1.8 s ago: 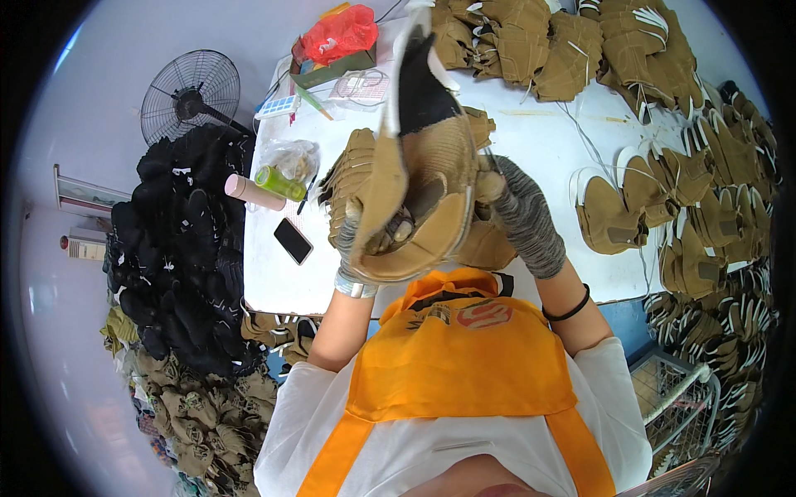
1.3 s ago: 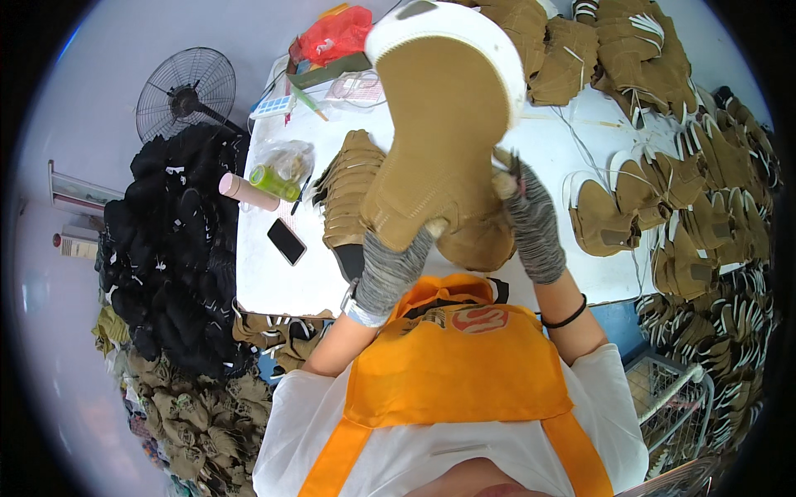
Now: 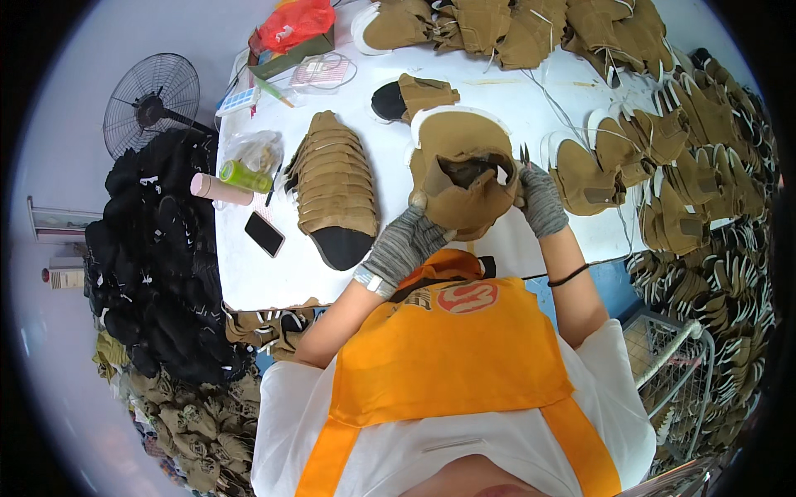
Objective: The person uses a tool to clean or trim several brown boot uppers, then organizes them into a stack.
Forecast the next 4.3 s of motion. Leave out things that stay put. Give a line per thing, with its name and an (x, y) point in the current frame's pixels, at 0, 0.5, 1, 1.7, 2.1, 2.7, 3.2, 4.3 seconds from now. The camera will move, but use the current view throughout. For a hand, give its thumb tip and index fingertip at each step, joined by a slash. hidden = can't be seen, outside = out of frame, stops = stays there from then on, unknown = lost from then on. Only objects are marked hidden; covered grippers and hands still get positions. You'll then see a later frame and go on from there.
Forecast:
brown boot upper with white toe edge: (463, 171) (459, 173) (460, 182) (449, 171) (453, 184) (462, 208) stops
brown boot upper with white toe edge: (414, 96) (414, 96) (414, 96) (414, 96) (414, 96) (435, 77) (383, 93) (395, 152)
pink thread snips: (524, 159) hidden hidden hidden hidden hidden hidden (499, 89)
left hand: (414, 192)/(436, 196) (415, 184)/(432, 191) (427, 206)/(409, 184) (471, 213)/(468, 189) (408, 135)/(399, 122) (415, 77)/(421, 79) (365, 118)/(377, 102) (332, 172)/(367, 144)
right hand: (513, 158)/(510, 167) (488, 162)/(483, 168) (518, 168)/(517, 170) (475, 172)/(475, 164) (508, 162)/(485, 157) (532, 129)/(519, 132) (465, 94)/(448, 94) (472, 100)/(468, 127)

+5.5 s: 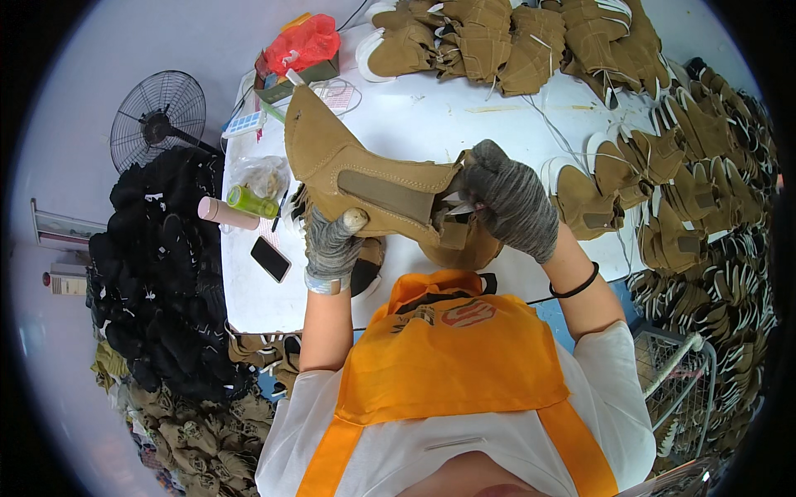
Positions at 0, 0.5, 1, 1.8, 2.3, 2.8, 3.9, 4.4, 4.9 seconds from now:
brown boot upper with white toe edge: (373, 176) (365, 172) (372, 168) (382, 167) (373, 167) (370, 171) (378, 161) (385, 156) (391, 157)
pink thread snips: (458, 193) (474, 186) (471, 179) (475, 185) (495, 184) (467, 199) (508, 172) (516, 175) (476, 208)
left hand: (355, 219)/(347, 169) (352, 215)/(339, 166) (364, 210)/(344, 160) (372, 211)/(355, 157) (369, 212)/(348, 161) (359, 218)/(340, 167) (397, 176)/(369, 141) (349, 185)/(364, 151) (340, 177)/(373, 144)
right hand: (476, 200)/(454, 174) (482, 199)/(484, 177) (501, 197)/(486, 164) (500, 203)/(490, 178) (503, 196)/(502, 182) (495, 210)/(490, 193) (483, 169)/(472, 165) (490, 185)/(474, 187) (440, 224)/(441, 222)

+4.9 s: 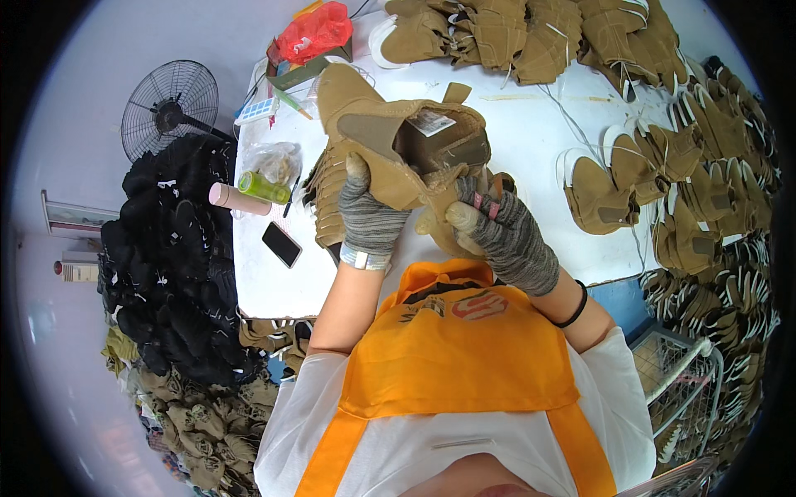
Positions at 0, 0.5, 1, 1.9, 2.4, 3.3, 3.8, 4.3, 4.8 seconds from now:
brown boot upper with white toe edge: (398, 142) (421, 142) (433, 144) (409, 137) (375, 164) (437, 120) (426, 103) (419, 103) (395, 106)
pink thread snips: (485, 196) hidden hidden hidden hidden (532, 160) (520, 176) (507, 194) (500, 165)
left hand: (346, 162)/(381, 130) (366, 157)/(405, 133) (470, 199)/(462, 155) (379, 179)/(398, 138) (337, 190)/(364, 158) (369, 168)/(389, 146) (449, 202)/(429, 150) (449, 187)/(445, 158) (442, 183)/(427, 155)
right hand: (447, 211)/(449, 210) (471, 193)/(466, 170) (518, 153)/(497, 145) (468, 269)/(465, 249) (498, 207)/(504, 138) (500, 160)/(492, 134) (480, 161)/(489, 108) (491, 171)/(482, 150) (502, 179)/(498, 169)

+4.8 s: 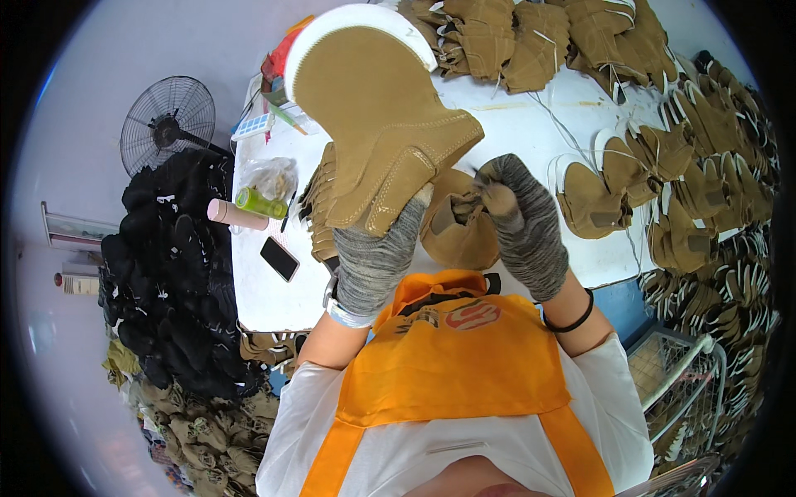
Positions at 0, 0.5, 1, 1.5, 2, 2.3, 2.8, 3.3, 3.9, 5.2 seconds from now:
brown boot upper with white toe edge: (379, 124) (369, 124) (371, 124) (406, 126) (474, 138) (485, 182) (477, 202) (450, 189) (463, 203) (434, 139)
nested stack of brown boot uppers: (460, 241) (460, 241) (460, 241) (460, 241) (460, 241) (460, 241) (460, 241) (460, 241) (444, 200) (437, 167)
pink thread snips: (481, 178) (455, 171) (480, 173) (510, 119) (535, 161) (529, 181) (523, 204) (533, 211) (541, 217) (545, 214)
left hand: (427, 196)/(412, 170) (437, 202)/(418, 172) (441, 198)/(425, 170) (450, 204)/(441, 177) (491, 216)/(486, 177) (472, 194)/(498, 135) (500, 234)/(501, 196) (494, 234)/(493, 224) (490, 245)/(448, 189) (438, 178)/(415, 167)
right hand: (482, 191)/(481, 181) (454, 193)/(462, 177) (469, 188)/(471, 177) (493, 150)/(495, 139) (527, 168)/(511, 170) (519, 192)/(504, 184) (507, 209)/(502, 205) (486, 176)/(486, 169) (547, 219)/(552, 215) (450, 224)/(438, 233)

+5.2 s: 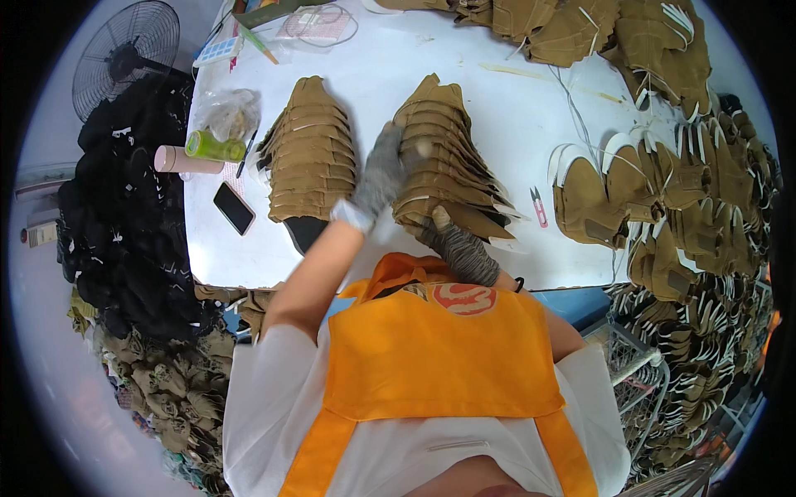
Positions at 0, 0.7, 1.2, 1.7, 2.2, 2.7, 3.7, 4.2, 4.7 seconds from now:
brown boot upper with white toe edge: (435, 99) (432, 99) (433, 104) (434, 105) (431, 101) (441, 94) (432, 89) (445, 77) (477, 78)
nested stack of brown boot uppers: (445, 164) (424, 171) (426, 177) (425, 179) (425, 182) (427, 172) (425, 178) (426, 194) (423, 197)
left hand: (431, 149)/(403, 125) (379, 220)/(382, 214) (385, 212)/(398, 205) (382, 215)/(395, 210) (387, 218)/(390, 209) (399, 197)/(375, 202) (421, 171)/(388, 142) (421, 182)/(391, 152) (412, 180)/(378, 153)
right hand: (436, 210)/(417, 210) (436, 221)/(457, 173) (438, 219)/(459, 175) (441, 193)/(461, 159) (433, 136)/(432, 117) (439, 142)/(439, 117) (431, 135)/(443, 97) (464, 99)/(472, 75) (476, 86)/(487, 63)

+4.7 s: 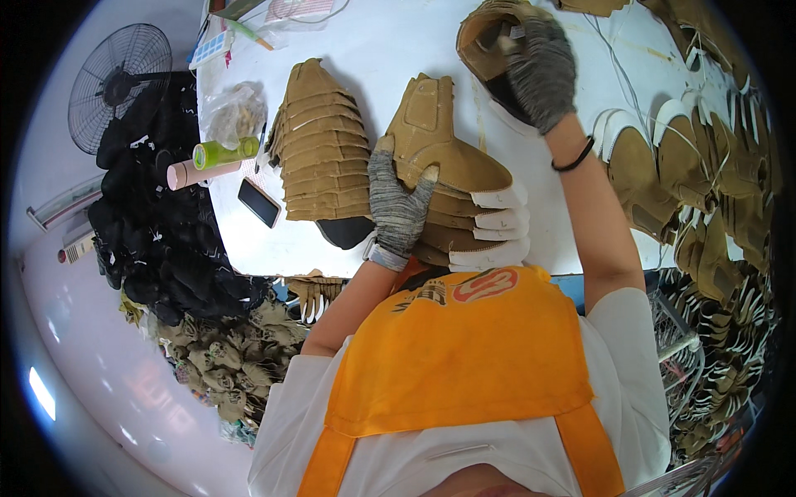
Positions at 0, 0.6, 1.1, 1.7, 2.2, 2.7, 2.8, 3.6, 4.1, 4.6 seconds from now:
brown boot upper with white toe edge: (498, 40) (443, 34) (436, 230) (433, 303) (405, 296) (422, 289) (394, 277) (444, 325) (452, 331) (433, 319)
nested stack of brown boot uppers: (450, 180) (457, 195) (495, 193) stops
pink thread snips: (581, 185) (581, 185) (581, 185) (581, 185) (581, 185) (581, 172) (586, 179) (481, 333) (464, 351) (566, 344)
left hand: (433, 169)/(390, 141) (429, 171)/(377, 129) (425, 275)/(424, 183) (429, 336)/(434, 274) (382, 315)/(391, 252) (395, 307)/(377, 233) (371, 292)/(355, 224) (400, 312)/(392, 296) (408, 338)/(396, 290) (394, 333)/(414, 303)
right hand: (499, 49)/(508, 19) outside (558, 174)/(573, 142) (534, 265)/(552, 254) (586, 214)/(595, 207) (577, 171)/(579, 171) (595, 162)/(592, 164) (434, 325)/(429, 290) (445, 325)/(429, 320) (492, 349)/(496, 281)

